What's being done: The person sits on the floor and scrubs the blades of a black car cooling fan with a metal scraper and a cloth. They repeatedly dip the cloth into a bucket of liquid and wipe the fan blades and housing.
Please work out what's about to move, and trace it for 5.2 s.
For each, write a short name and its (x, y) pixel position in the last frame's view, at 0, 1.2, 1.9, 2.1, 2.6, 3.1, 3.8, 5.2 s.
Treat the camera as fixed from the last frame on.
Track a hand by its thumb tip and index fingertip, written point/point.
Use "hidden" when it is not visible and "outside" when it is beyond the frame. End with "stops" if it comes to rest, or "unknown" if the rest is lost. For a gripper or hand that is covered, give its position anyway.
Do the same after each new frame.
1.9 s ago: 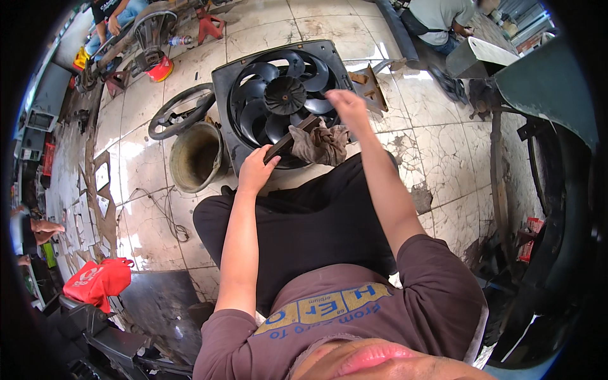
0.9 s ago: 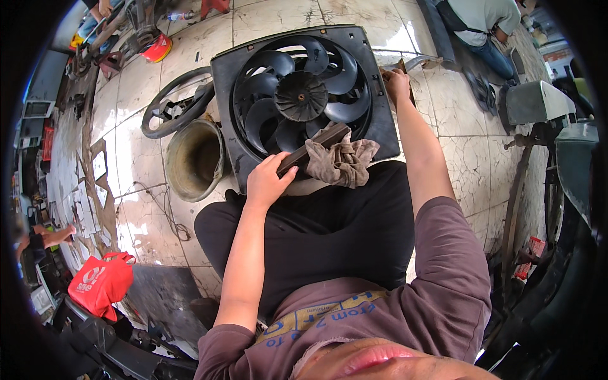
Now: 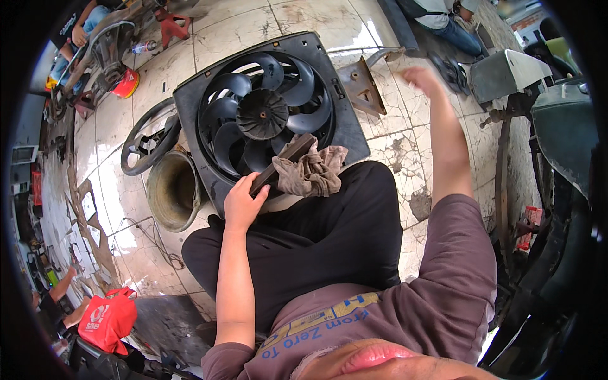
dark flat bar (scraper): (283, 163) (271, 158) (272, 160) (273, 158) (274, 159) (272, 160) (272, 161) (269, 155)
dirty brown cloth: (312, 172) (312, 172) (312, 172) (312, 172) (312, 172) (312, 172) (312, 172) (312, 155)
right hand: (406, 75)/(403, 69) (292, 160)/(280, 151) (282, 166)/(268, 160) (285, 163)/(273, 157) (292, 155)/(281, 148) (282, 163)/(270, 161) (281, 168)/(268, 165) (319, 120)/(318, 111)

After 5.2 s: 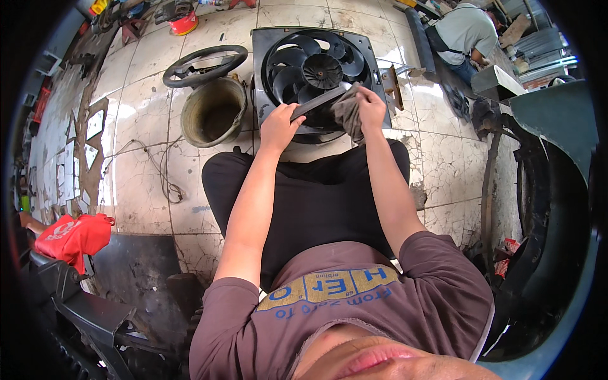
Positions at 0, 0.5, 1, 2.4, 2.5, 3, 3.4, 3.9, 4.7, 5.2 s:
dark flat bar (scraper): (318, 101) (320, 106) (315, 117) (301, 128) (303, 122) (306, 121) (305, 123) (308, 127) (294, 126) (297, 127)
dirty brown cloth: (349, 114) (344, 121) (345, 121) (359, 122) (359, 122) (348, 125) (342, 127) (360, 122) stops
left hand: (304, 119)/(297, 108) (299, 121)/(301, 109) (294, 141)/(289, 130) (292, 147)/(281, 137) (293, 145)/(281, 134) (288, 143)/(283, 129) (287, 145)/(282, 130) (290, 151)/(287, 134) (285, 147)/(282, 128) (287, 147)/(285, 128)
right hand: (358, 92)/(358, 87) (349, 102)/(349, 94) (346, 107)/(350, 99) (322, 117)/(319, 108) (324, 113)/(323, 103) (330, 106)/(331, 96) (332, 105)/(329, 98) (328, 108)/(330, 102) (311, 128)/(303, 122) (316, 121)/(308, 113)

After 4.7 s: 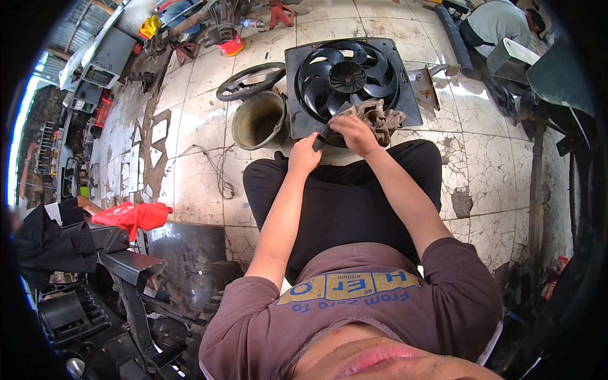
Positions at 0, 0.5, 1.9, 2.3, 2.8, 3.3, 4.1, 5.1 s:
dark flat bar (scraper): (329, 130) (331, 131) (326, 113) (332, 116) (333, 118) (339, 115) (339, 119) (341, 123)
dirty brown cloth: (380, 120) (380, 120) (370, 117) (382, 122) (382, 122) (382, 122) (368, 130) (354, 125)
left hand: (322, 149)/(318, 133) (323, 149)/(321, 132) (319, 138)/(308, 125) (321, 137)/(314, 124) (323, 136)/(316, 125) (325, 136)/(319, 123) (328, 136)/(323, 123) (332, 135)/(337, 143)
right hand: (342, 130)/(334, 125) (345, 123)/(337, 116) (376, 101)/(377, 94) (347, 119)/(337, 111) (341, 123)/(332, 117) (337, 132)/(327, 128) (365, 108)/(367, 98) (361, 105)/(359, 95)

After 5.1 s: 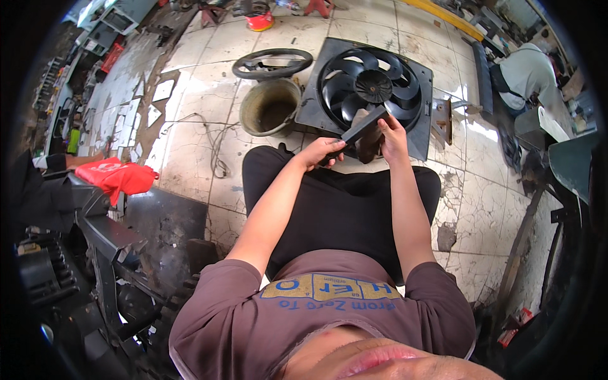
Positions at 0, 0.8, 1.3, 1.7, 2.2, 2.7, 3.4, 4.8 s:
dark flat bar (scraper): (355, 132) (366, 96) (343, 92) (347, 104) (353, 99) (371, 81) (460, 104) (430, 176)
dirty brown cloth: (368, 139) (391, 147) (368, 135) (370, 131) (374, 82) (385, 106) stops
left hand: (343, 142)/(345, 150) (358, 120)/(353, 103) (346, 110)/(340, 100) (357, 116)/(353, 107) (358, 114)/(357, 106) (377, 100)/(366, 87) (456, 157)/(465, 125) (371, 79)/(371, 73)
right hand: (380, 120)/(379, 109) (352, 102)/(366, 91) (358, 109)/(365, 99) (365, 134)/(371, 117) (372, 97)/(381, 82) (377, 70)/(376, 71) (458, 123)/(464, 106) (427, 109)/(428, 103)

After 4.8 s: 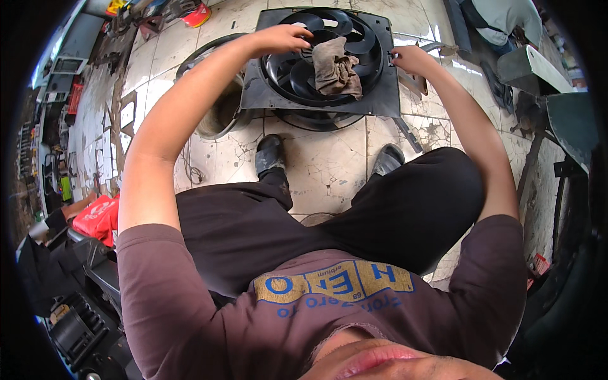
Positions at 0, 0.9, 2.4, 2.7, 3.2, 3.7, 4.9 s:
dirty brown cloth: (335, 68) (335, 68) (392, 64) (385, 67) (390, 59) (381, 70) (393, 73)
left hand: (310, 46)/(313, 38) (264, 56)/(263, 49) (268, 74)/(273, 72) (261, 84)/(267, 73) (270, 74)/(271, 66) (271, 60)/(262, 58) (250, 44)/(256, 47)
right hand: (392, 61)/(393, 54) (390, 71)/(393, 70) (399, 49)/(390, 50) (394, 57)/(387, 53) (399, 48)/(395, 45) (381, 61)/(384, 55) (401, 55)/(384, 55)

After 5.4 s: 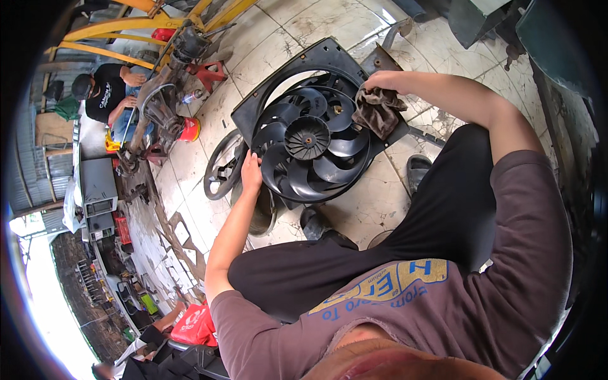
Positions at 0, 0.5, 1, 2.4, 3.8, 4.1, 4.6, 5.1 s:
dirty brown cloth: (378, 110) (376, 96) (404, 62) (358, 108) (310, 98) (291, 115) (304, 128) (305, 136)
black cooling fan wheel: (308, 140) (305, 121) (334, 84) (304, 132) stops
black square fan shroud: (318, 119) (325, 100) (353, 66) stops
left hand: (253, 154)/(257, 148) (249, 139)/(255, 141) (280, 99)/(285, 100) (264, 153)/(269, 151) (266, 129)/(263, 116) (286, 134)/(271, 113) (278, 135)/(270, 122) (268, 160)/(262, 141)
right hand: (364, 89)/(365, 94) (366, 68)/(369, 73) (400, 36)/(402, 38) (344, 88)/(345, 94) (315, 90)/(311, 81) (315, 108)/(301, 99) (341, 119)/(328, 113) (326, 107)/(318, 98)

